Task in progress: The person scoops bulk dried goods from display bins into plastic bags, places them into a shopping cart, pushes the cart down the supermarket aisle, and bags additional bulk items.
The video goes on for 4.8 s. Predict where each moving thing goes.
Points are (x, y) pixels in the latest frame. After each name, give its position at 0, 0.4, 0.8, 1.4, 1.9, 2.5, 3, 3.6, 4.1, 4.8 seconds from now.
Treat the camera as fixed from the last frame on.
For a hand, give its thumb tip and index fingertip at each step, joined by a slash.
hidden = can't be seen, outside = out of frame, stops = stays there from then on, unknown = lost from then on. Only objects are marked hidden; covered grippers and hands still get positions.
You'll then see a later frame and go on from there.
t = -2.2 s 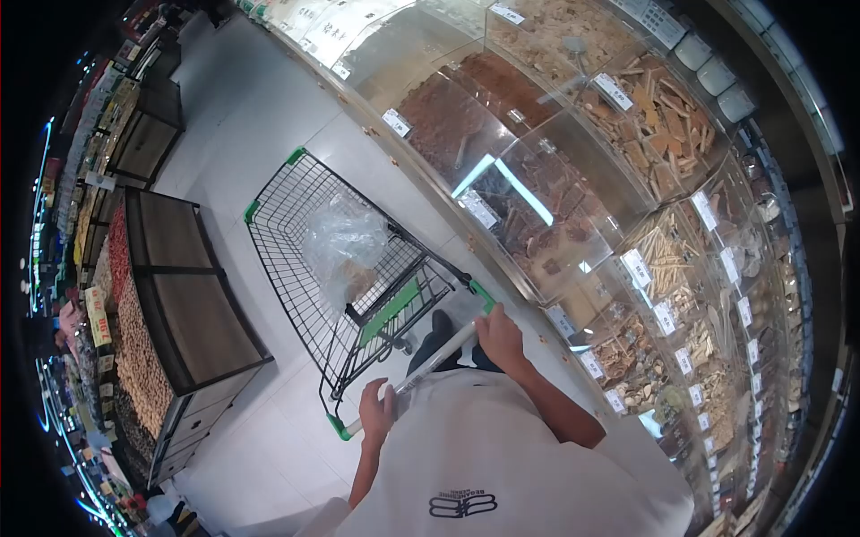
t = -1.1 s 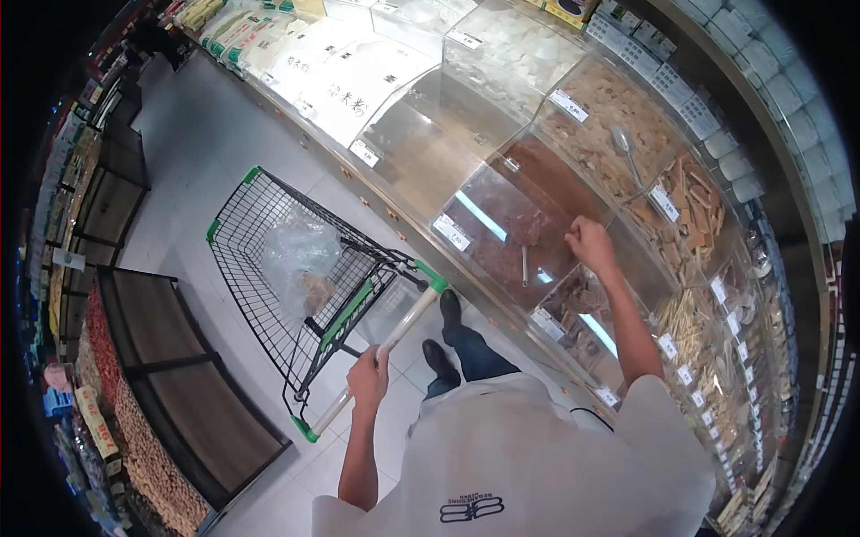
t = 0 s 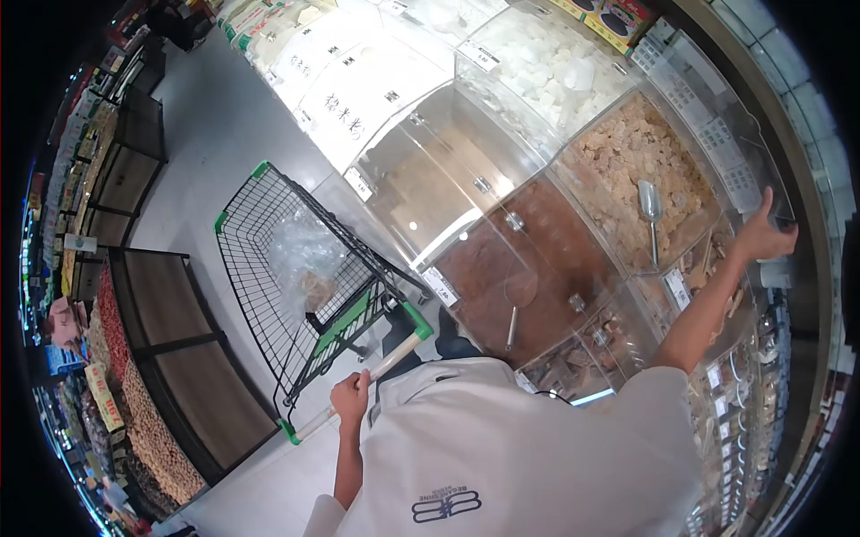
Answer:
black wire shopping cart with green trim: (312, 289) (305, 291) (299, 276) stops
clear plastic bag with green print: (313, 282) (313, 282) (313, 282) (313, 282) (303, 287) (244, 337) (338, 320) (525, 241) (580, 156) (618, 141)
metal scoop: (650, 212) (650, 212) (650, 212) (650, 212) (650, 212) (650, 212) (650, 212) (650, 212) (650, 212) (675, 217)
clear hinged bin lid: (719, 128) (711, 134) (719, 132) (704, 145) (706, 164) (701, 128) stops
left hand: (365, 372)/(365, 383) (363, 370)/(365, 380) (310, 342)/(315, 338) (292, 310)/(268, 295) (286, 309)/(292, 314) (185, 343)/(197, 352) (243, 374)/(259, 357) (440, 261)/(492, 258) (621, 148)/(616, 148) (680, 113)/(664, 111)
right hand: (767, 184)/(791, 222) (754, 182)/(754, 183) (735, 196)/(730, 196) (650, 232)/(654, 229) (630, 276)/(634, 268) (368, 320)/(364, 282) (348, 347)/(345, 331) (567, 284)/(561, 268) (639, 170)/(623, 157) (662, 238)/(667, 233)

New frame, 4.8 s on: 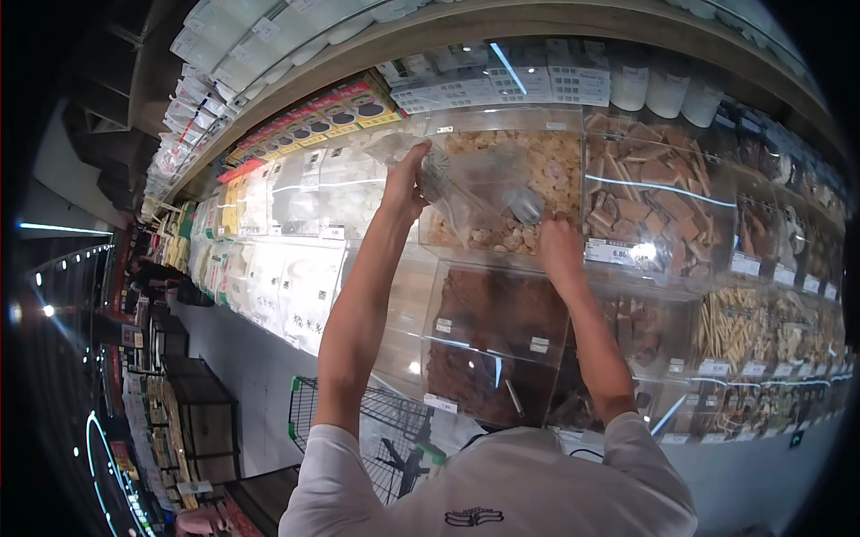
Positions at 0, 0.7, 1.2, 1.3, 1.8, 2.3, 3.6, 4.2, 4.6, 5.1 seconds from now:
clear plastic bag with green print: (464, 185) (490, 194) (491, 198) (488, 199) (486, 188) (495, 179) (468, 135) (412, 161) (377, 190) (382, 244)
metal scoop: (529, 208) (531, 219) (531, 219) (531, 219) (531, 219) (531, 219) (531, 219) (538, 224) (555, 206) (543, 197)
left hand: (424, 143)/(430, 147) (447, 149)/(447, 146) (488, 243)/(476, 238) (482, 236)/(473, 235) (486, 223)/(472, 216) (451, 167)/(445, 169) (412, 122)/(383, 99) (364, 158)/(362, 148) (304, 230)/(310, 220) (311, 277)/(322, 262)
right hand: (547, 231)/(549, 220) (551, 239)/(550, 236) (539, 200)/(536, 192) (525, 191)/(521, 186) (473, 138)/(476, 135) (506, 122)/(511, 121) (480, 68)/(484, 55) (552, 243)/(555, 231) (583, 213)/(586, 212) (571, 225)/(566, 210)

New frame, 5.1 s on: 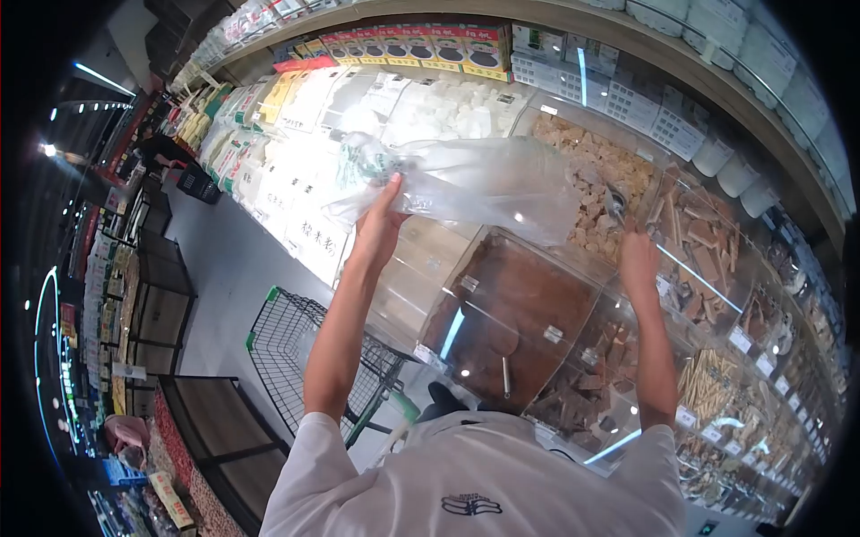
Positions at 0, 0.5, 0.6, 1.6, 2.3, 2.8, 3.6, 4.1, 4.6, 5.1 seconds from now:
black wire shopping cart with green trim: (352, 376) (352, 376) (352, 376) (352, 376) (352, 376) (352, 376) (352, 376) (352, 376) (319, 382) (310, 385)
clear plastic bag with green print: (457, 181) (507, 169) (514, 172) (560, 121) (577, 128) (416, 148) (438, 348) (365, 407) (357, 391) (357, 391)
metal scoop: (617, 207) (628, 218) (629, 217) (632, 230) (632, 230) (632, 230) (632, 230) (632, 230) (627, 226) (621, 221)
left hand: (396, 177)/(404, 170) (494, 155)/(485, 161) (506, 152)/(498, 154) (552, 103)/(556, 93) (559, 112)/(554, 105) (384, 163)/(393, 155) (364, 406)/(366, 395) (330, 420)/(335, 416) (336, 417)/(337, 417) (358, 433)/(357, 427)
right hand: (631, 239)/(631, 226) (613, 260)/(629, 245) (613, 263)/(631, 247) (641, 85)/(642, 82) (667, 81)/(669, 75) (597, 278)/(600, 266) (468, 303)/(436, 316) (335, 411)/(335, 406) (360, 412)/(362, 403) (618, 261)/(623, 262)

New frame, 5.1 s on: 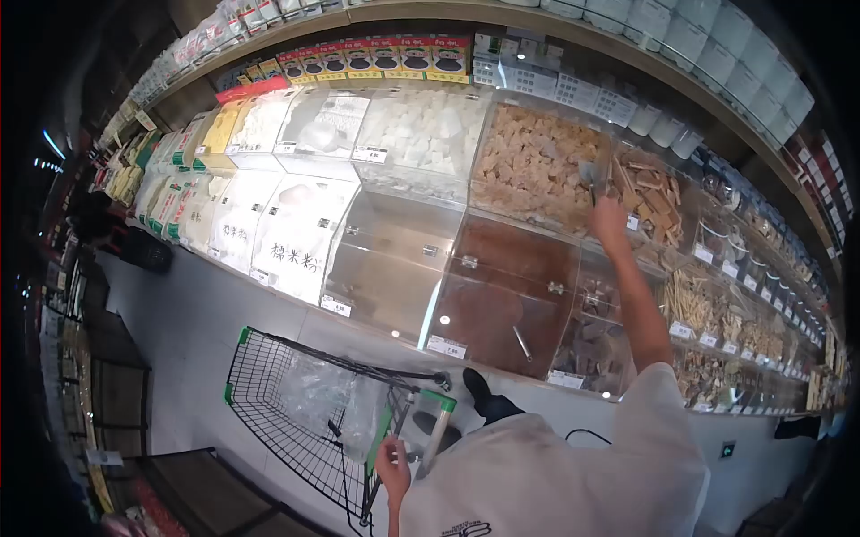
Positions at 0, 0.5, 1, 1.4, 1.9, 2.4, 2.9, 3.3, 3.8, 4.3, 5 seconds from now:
black wire shopping cart with green trim: (329, 409) (345, 405) (347, 400) (351, 404) (345, 400) (341, 396) (334, 401) (315, 416) (280, 441) (252, 450) (209, 428)
metal scoop: (589, 179) (581, 165) (560, 151) (569, 169) (570, 168) (570, 170) (570, 170) (570, 170) (570, 170) hidden hidden
clear hinged bin lid: (554, 78) (554, 78) (554, 78) (554, 78) (554, 78) (556, 85) (553, 118) (536, 182) (510, 213) (510, 213) hidden
left hand: (400, 445)/(396, 439) (424, 440)/(430, 439) (423, 439)/(424, 437) (422, 439)/(424, 439) (421, 440)/(423, 439) (419, 439)/(420, 439) (419, 438)/(420, 439) (412, 439)/(414, 442) (366, 467)/(367, 465) (291, 505)/(292, 504) (216, 493)/(207, 490)
right hand: (596, 208)/(599, 208) (592, 176)/(597, 178) (571, 158)/(577, 162) (578, 187)/(586, 186) (579, 191)/(584, 186) (614, 106)/(619, 106) (619, 140)/(615, 133) (610, 165)/(600, 153) (400, 440)/(380, 431) (361, 470)/(358, 449) (285, 452)/(288, 443)

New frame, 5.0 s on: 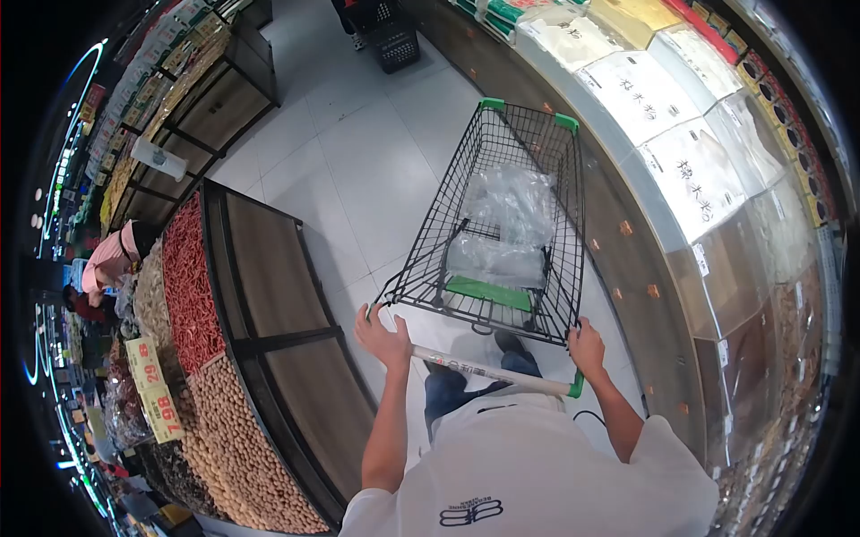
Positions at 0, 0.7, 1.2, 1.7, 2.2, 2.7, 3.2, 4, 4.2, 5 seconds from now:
black wire shopping cart with green trim: (500, 235) (424, 203) (420, 172) (429, 140) (466, 130) (515, 141) (553, 165) (615, 300) (631, 332) (666, 441)
left hand: (397, 318)/(382, 307) (329, 223)/(327, 213) (329, 155)/(335, 149) (366, 105)/(369, 104) (429, 72)/(432, 72) (487, 74)/(485, 74) (498, 99)/(507, 103) (581, 181)/(585, 193) (605, 214)/(607, 219) (661, 358)/(659, 367)
right hand: (574, 332)/(579, 322) (470, 328)/(479, 324) (398, 293)/(414, 293) (369, 241)/(379, 247) (379, 191)/(385, 203) (416, 173)/(419, 184) (444, 134)/(448, 143) (523, 220)/(519, 228) (550, 256)/(545, 263) (609, 402)/(602, 408)

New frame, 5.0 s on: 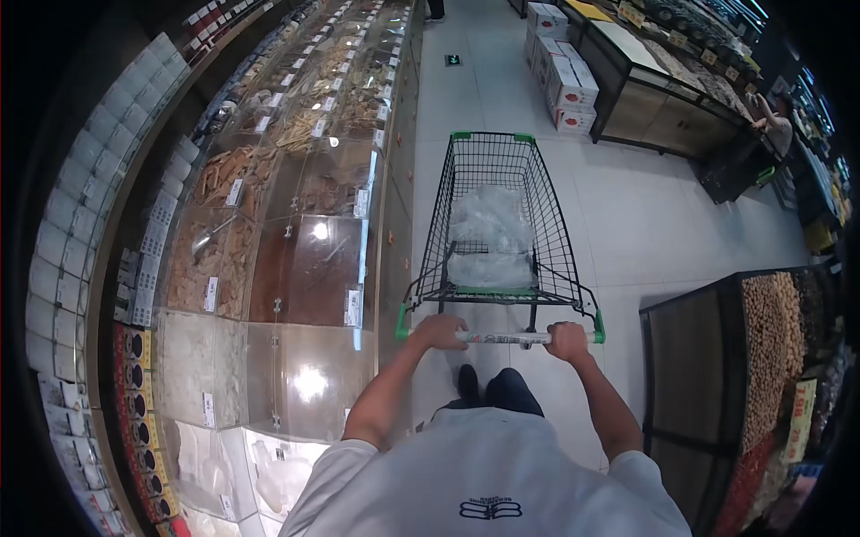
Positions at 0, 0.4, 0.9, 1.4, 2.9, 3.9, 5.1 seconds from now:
black wire shopping cart with green trim: (494, 235) (494, 170) (490, 110) (478, 70) (465, 12) outside outside
left hand: (464, 350)/(463, 332) (465, 264)/(462, 258) (466, 175)/(464, 173) (461, 113)/(465, 114) (447, 29)/(447, 30) (435, 0)/outside outside
right hand: (546, 341)/(553, 339) (546, 261)/(552, 260) (538, 178)/(541, 176) (526, 120)/(530, 119) (488, 31)/(490, 32) (484, 10)/(489, 10) (467, 1)/(468, 2)

